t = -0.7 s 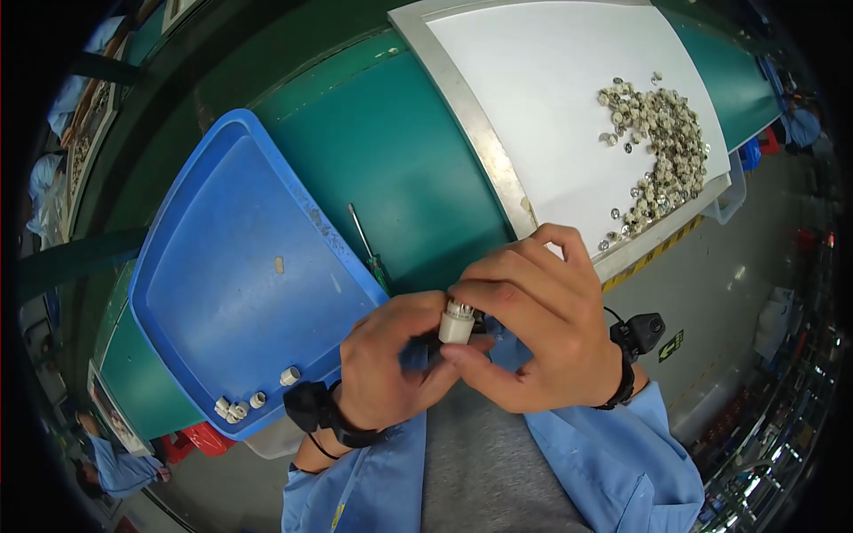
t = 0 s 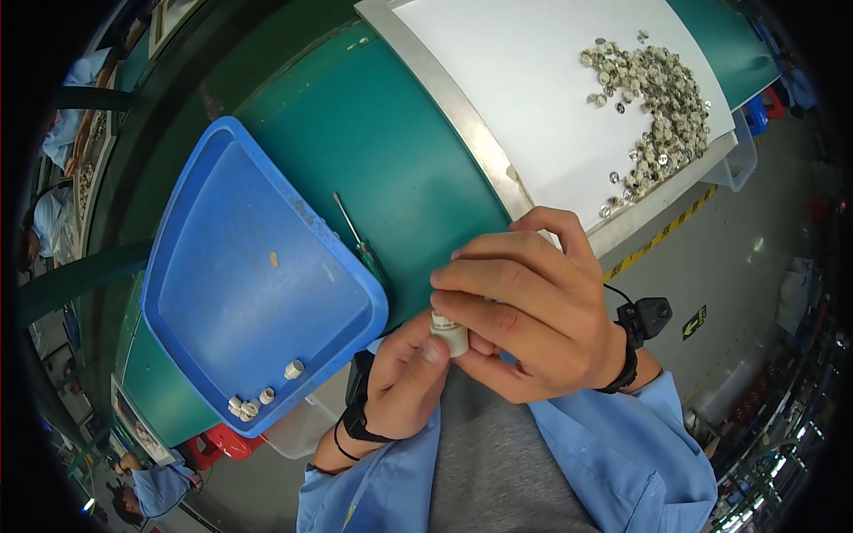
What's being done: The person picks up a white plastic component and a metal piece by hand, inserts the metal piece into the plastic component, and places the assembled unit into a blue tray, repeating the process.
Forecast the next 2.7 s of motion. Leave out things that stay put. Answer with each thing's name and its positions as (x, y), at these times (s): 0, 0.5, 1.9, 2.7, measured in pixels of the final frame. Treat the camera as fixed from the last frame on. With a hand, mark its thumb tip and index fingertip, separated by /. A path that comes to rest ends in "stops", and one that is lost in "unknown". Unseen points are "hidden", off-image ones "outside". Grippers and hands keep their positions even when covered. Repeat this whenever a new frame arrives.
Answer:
white plastic socket with metal insert: (450, 334) (479, 384) (433, 326) (439, 328)
left hand: (427, 343)/(482, 315) (458, 385)/(498, 379) (418, 328)/(454, 334) (422, 334)/(456, 324)
right hand: (460, 329)/(455, 308) (485, 376)/(479, 370) (433, 337)/(439, 307) (454, 325)/(442, 305)

